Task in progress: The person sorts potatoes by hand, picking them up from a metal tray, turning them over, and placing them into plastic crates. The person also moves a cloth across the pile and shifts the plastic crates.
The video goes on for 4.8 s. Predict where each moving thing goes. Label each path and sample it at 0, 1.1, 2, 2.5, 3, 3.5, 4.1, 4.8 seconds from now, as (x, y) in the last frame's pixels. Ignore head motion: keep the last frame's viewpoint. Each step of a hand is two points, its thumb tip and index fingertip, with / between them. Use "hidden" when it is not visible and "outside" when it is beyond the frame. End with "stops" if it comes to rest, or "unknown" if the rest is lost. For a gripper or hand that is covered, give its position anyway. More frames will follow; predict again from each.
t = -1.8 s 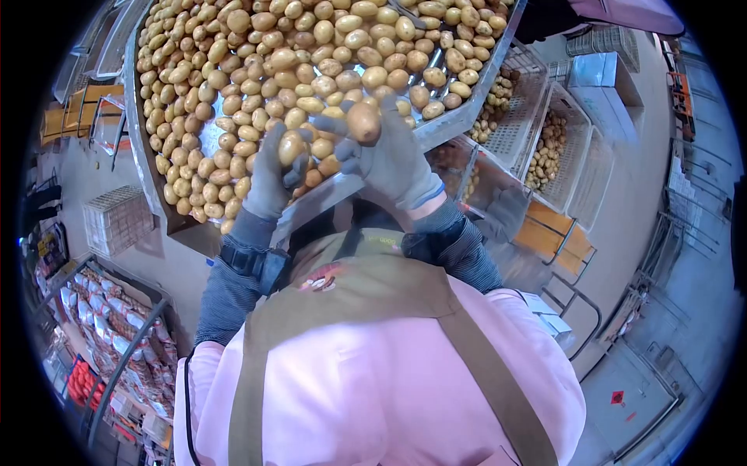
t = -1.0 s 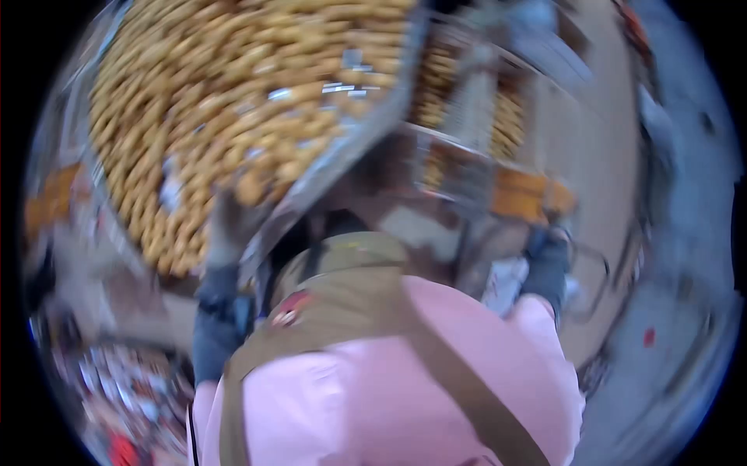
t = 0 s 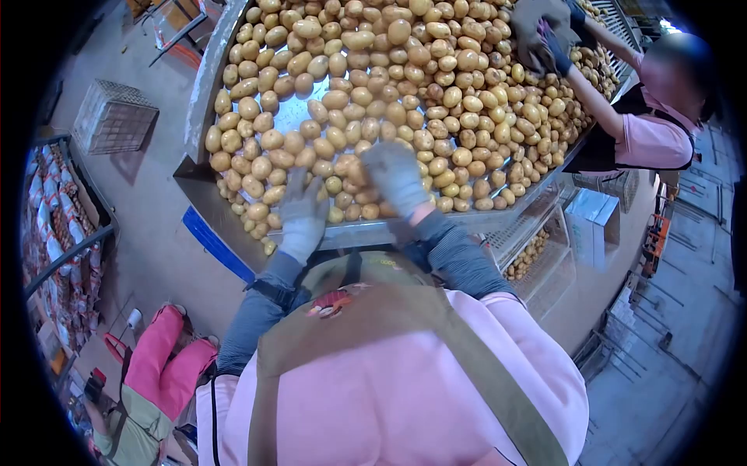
round yellow potato: hidden hidden (509, 277) (509, 226) hidden hidden hidden hidden
tan potato: hidden hidden hidden hidden (411, 195) (351, 198) (281, 205) hidden
left hand: (322, 200)/(319, 177) (433, 87)/(439, 77) (444, 192)/(445, 177) (456, 173)/(455, 171) (408, 193)/(416, 198) (320, 227)/(318, 217) (275, 201)/(289, 184) (228, 168)/(223, 169)
right hand: (365, 158)/(369, 148) (463, 147)/(442, 140) (525, 268)/(511, 262) (496, 228)/(521, 210) (513, 221)/(529, 207) (492, 247)/(505, 236) (302, 86)/(301, 66) (260, 127)/(255, 103)

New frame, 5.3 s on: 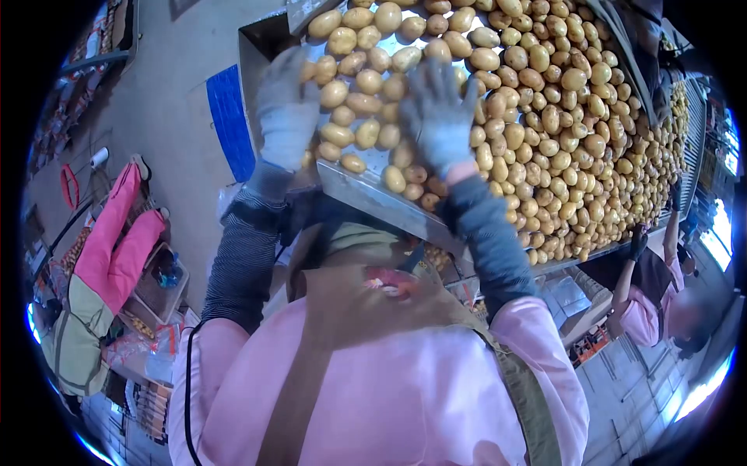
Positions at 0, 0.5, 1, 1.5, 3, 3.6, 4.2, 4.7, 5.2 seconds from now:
large yellow potato: hidden hidden hidden (502, 242) (504, 329) (557, 423) (463, 382) hidden hidden
left hand: (317, 77)/(316, 47) (361, 58)/(363, 52) (332, 74)/(338, 73) (464, 173)/(491, 159) (523, 322)/(536, 318) (533, 321)/(531, 309) (490, 260)/(496, 240) (324, 137)/(311, 110) (317, 62)/(315, 46)
right hand: (410, 96)/(418, 66) (430, 140)/(438, 112) (377, 123)/(376, 118) (522, 241)/(507, 223) (521, 326)/(520, 310) (563, 418)/(559, 419) (467, 388)/(464, 379) (447, 234)/(471, 210) (362, 37)/(377, 11)

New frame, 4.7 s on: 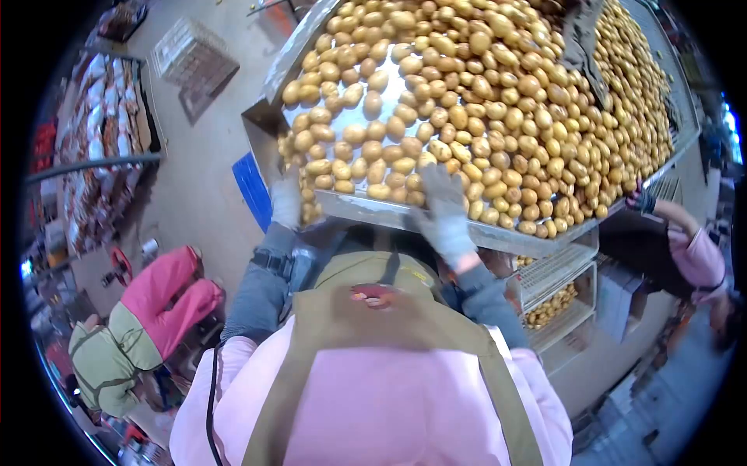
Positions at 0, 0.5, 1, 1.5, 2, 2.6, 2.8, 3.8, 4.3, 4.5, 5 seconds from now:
left hand: (301, 158)/(293, 147) (283, 112)/(285, 107) (292, 140)/(291, 126) (293, 140)/(289, 136) (299, 129)/(290, 127) (313, 133)/(300, 116) (340, 135)/(341, 117) (299, 142)/(312, 148) (342, 131)/(331, 110) (372, 148)/(374, 121) (361, 144)/(365, 144)
right hand: (423, 208)/(429, 176) (311, 90)/(316, 72) (375, 137)/(370, 112) (351, 167)/(350, 145) (327, 96)/(326, 70) (389, 81)/(395, 57) (371, 104)/(371, 81) (374, 119)/(367, 105) (371, 117)/(364, 119) (375, 147)/(371, 152) (423, 130)/(424, 121)

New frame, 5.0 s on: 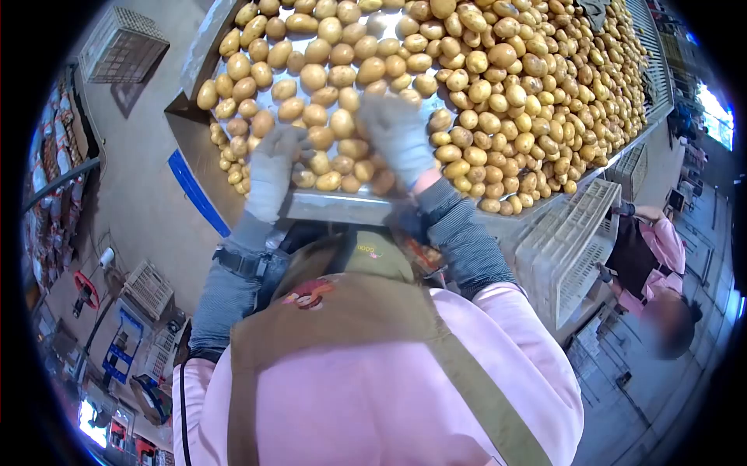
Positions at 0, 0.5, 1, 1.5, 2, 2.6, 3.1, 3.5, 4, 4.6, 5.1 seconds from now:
handful of small potatoes: hidden hidden (422, 157) (443, 170) (462, 182) (460, 162) (468, 167) (474, 171) (483, 177) (448, 237) (470, 282)
left hand: (296, 140)/(301, 138) (373, 97)/(386, 82) (424, 116)/(426, 97) (439, 92)/(444, 81) (474, 113)/(485, 106) (459, 97)/(471, 85) (462, 86)/(466, 74) (431, 96)/(436, 95) (486, 145)/(492, 124) (483, 234)/(490, 221) (543, 274)/(538, 279)
right hand: (372, 111)/(373, 100) (440, 34)/(444, 20) (448, 138)/(430, 129) (440, 146)/(440, 145) (489, 178)/(475, 155) (459, 164)/(460, 151) (462, 134)/(466, 123) (455, 128)/(455, 126) (489, 172)/(496, 155) (452, 242)/(467, 221) (478, 292)/(477, 282)

